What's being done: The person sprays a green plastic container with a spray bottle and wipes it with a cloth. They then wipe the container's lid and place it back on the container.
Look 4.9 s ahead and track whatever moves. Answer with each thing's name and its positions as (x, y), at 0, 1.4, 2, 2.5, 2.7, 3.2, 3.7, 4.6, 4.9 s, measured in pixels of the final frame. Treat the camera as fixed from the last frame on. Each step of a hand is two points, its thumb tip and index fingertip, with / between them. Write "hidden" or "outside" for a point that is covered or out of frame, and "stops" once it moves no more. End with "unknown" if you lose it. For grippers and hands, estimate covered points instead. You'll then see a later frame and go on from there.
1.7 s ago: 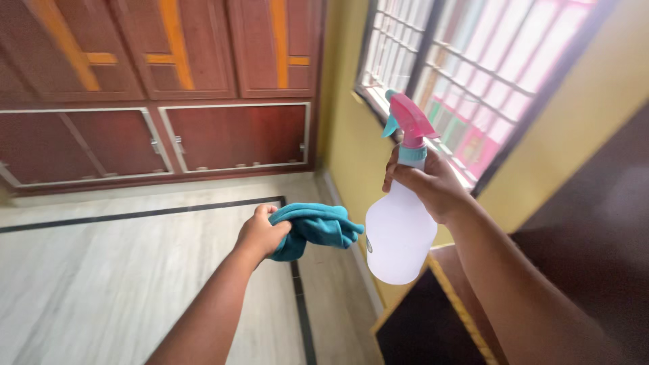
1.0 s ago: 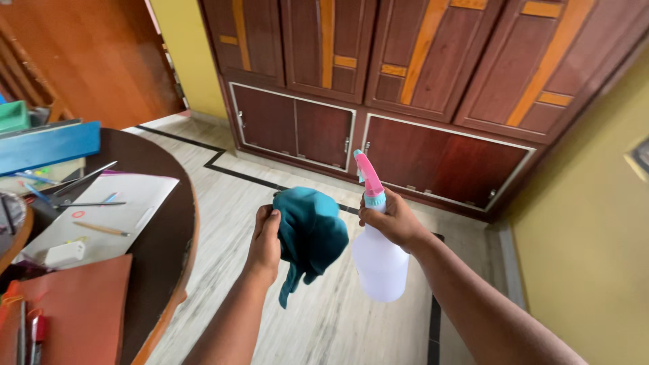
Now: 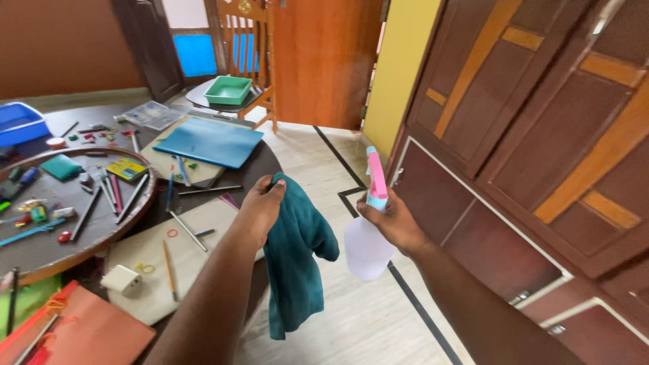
white spray bottle with pink trigger: (370, 235) (235, 151) (198, 138) stops
teal cloth: (296, 251) (180, 202) (172, 197) (126, 207) (107, 214) (86, 218) (90, 207) (90, 180) (87, 198)
left hand: (281, 181)/(282, 182) (148, 170)/(136, 161) (145, 163)/(122, 148) outside outside outside outside outside outside
right hand: (359, 205)/(362, 197) (258, 168)/(270, 146) (164, 154)/(164, 154) (177, 121)/(178, 124) (167, 138)/(173, 120) (172, 124)/(174, 121) (161, 136)/(162, 132) (91, 74)/(90, 64) (106, 52)/(123, 49)

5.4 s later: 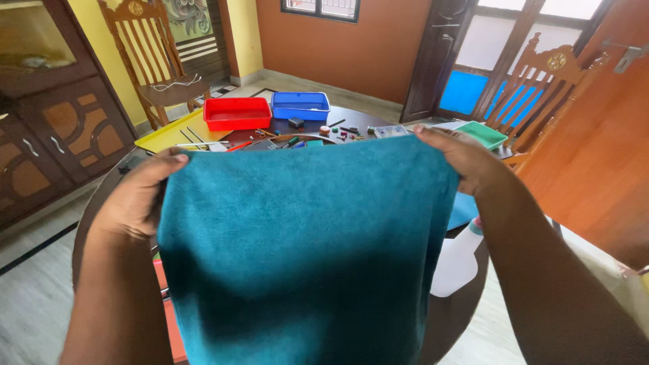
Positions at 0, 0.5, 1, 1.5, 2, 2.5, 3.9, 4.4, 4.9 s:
teal cloth: (304, 248) (316, 292) (316, 298) (313, 287) (284, 193) (348, 177) (357, 209) (376, 216) (414, 193)
left hand: (182, 161)/(198, 156) (290, 208)/(290, 209) (314, 204)/(313, 199) (321, 195)/(320, 196) (270, 81)/(284, 80) (258, 96)/(267, 92) (363, 137)/(362, 129) (366, 151)/(352, 116) (348, 272)/(354, 250)
right hand: (418, 129)/(410, 141) (346, 205)/(343, 205) (323, 206)/(326, 205) (322, 196)/(326, 194) (346, 199)/(348, 196) (434, 103)/(439, 116) (381, 139)/(381, 132) (372, 137)/(377, 118) (464, 96)/(477, 88)

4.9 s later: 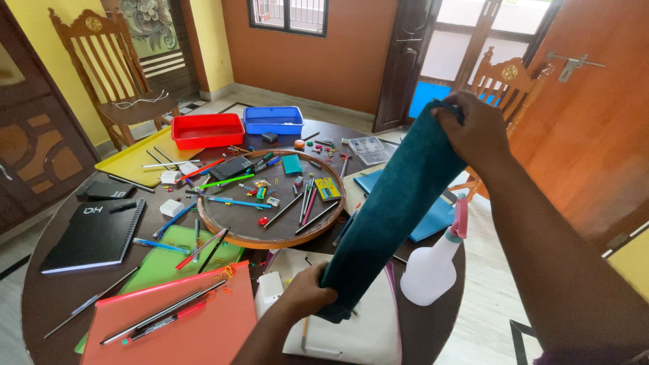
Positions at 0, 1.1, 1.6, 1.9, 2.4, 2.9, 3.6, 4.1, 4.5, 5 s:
teal cloth: (393, 208) (374, 203) (375, 202) (375, 198) (364, 201) (345, 246) (330, 272) (315, 267) (319, 252) (332, 288)
left hand: (332, 294)/(337, 269) (291, 270)/(276, 242) (272, 275)/(279, 243) (282, 272)/(288, 248) (262, 248)/(258, 239) (258, 237)/(269, 235) (320, 258)/(313, 240) (317, 246)/(308, 224) (279, 252)/(279, 232) (340, 272)/(328, 235)
right hand: (435, 110)/(446, 102) (458, 133)/(465, 136) (466, 135)/(472, 140) (470, 131)/(473, 136) (461, 132)/(459, 138) (410, 168)/(417, 169) (330, 238)/(332, 232) (347, 231)/(340, 236) (358, 242)/(348, 231) (344, 253)/(340, 215)

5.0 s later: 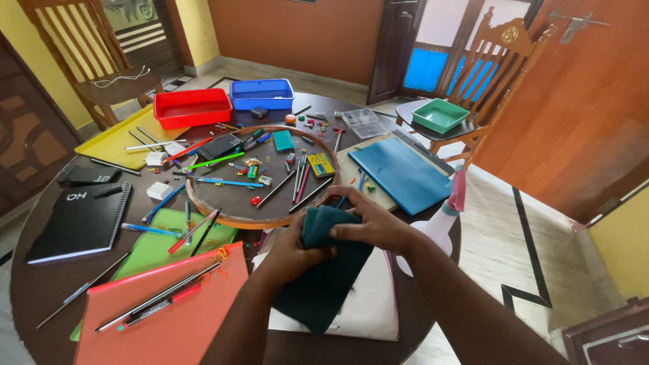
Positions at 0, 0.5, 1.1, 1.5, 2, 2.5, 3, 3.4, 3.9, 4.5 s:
white spray bottle with pink trigger: (433, 233) (433, 233) (433, 233) (432, 236) (442, 206) (439, 187) (454, 185) (458, 189) stops
teal cloth: (324, 269) (357, 250) (551, 182) (548, 215) (506, 192) (448, 149) (431, 164) (453, 162) stops
left hand: (332, 253)/(318, 215) (347, 221)/(335, 210) (437, 227)/(414, 196) (456, 205)/(441, 175) (438, 176)/(427, 153) (450, 184)/(418, 151) (448, 186)/(417, 157) (464, 228)/(431, 232) (507, 135)/(490, 109) (496, 105)/(485, 85)
right hand: (335, 233)/(330, 193) (363, 246)/(360, 222) (567, 176)/(557, 169) (558, 205)/(547, 203) (511, 180)/(502, 180) (438, 169)/(435, 148) (437, 192)/(423, 177) (468, 176)/(454, 153) (522, 137)/(516, 115) (526, 112)/(524, 96)

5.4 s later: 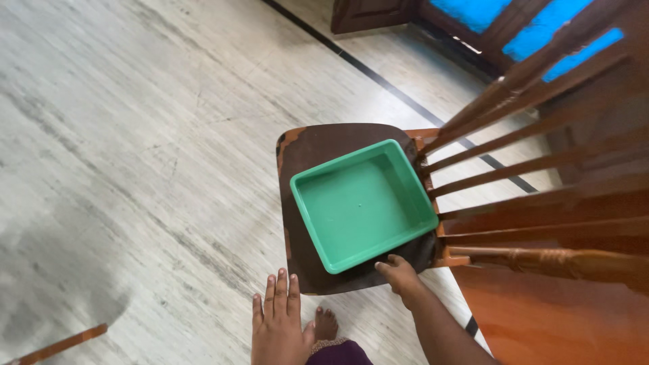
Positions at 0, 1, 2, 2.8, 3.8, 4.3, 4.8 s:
green plastic container: (363, 206) outside outside outside outside outside outside
left hand: (311, 324)/(291, 272) outside unknown
right hand: (377, 262)/(390, 256) (239, 292)/(240, 269) outside outside outside outside outside

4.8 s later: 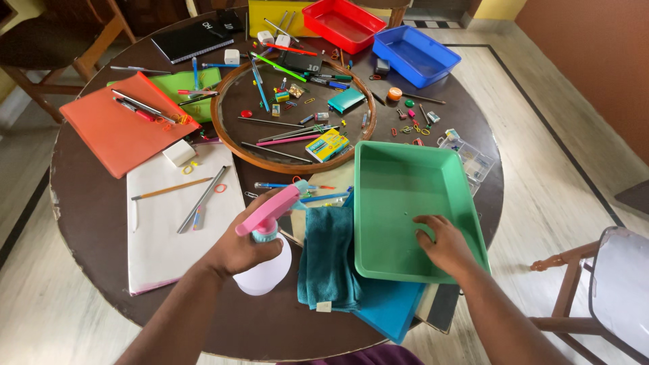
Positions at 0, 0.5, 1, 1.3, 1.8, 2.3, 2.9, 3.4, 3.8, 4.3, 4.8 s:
white spray bottle with pink trigger: (263, 255) (293, 274) (312, 274) (314, 275) (317, 269) (313, 262) (304, 264) (305, 262) (300, 264) (294, 266) (301, 272)
left hand: (281, 247)/(286, 194) (329, 235)/(335, 213) (358, 241)/(356, 215) (358, 247)/(358, 222) (362, 232)/(359, 205) (367, 229)/(365, 204) (363, 240)/(361, 214) (364, 233)/(364, 209) (363, 242)/(364, 218) (359, 251)/(363, 230) (364, 254)/(368, 230)
right hand: (419, 233)/(416, 219) (395, 246)/(394, 230) (410, 252)/(409, 232) (411, 253)/(410, 233) (413, 252)/(412, 233) (416, 253)/(412, 233) stops

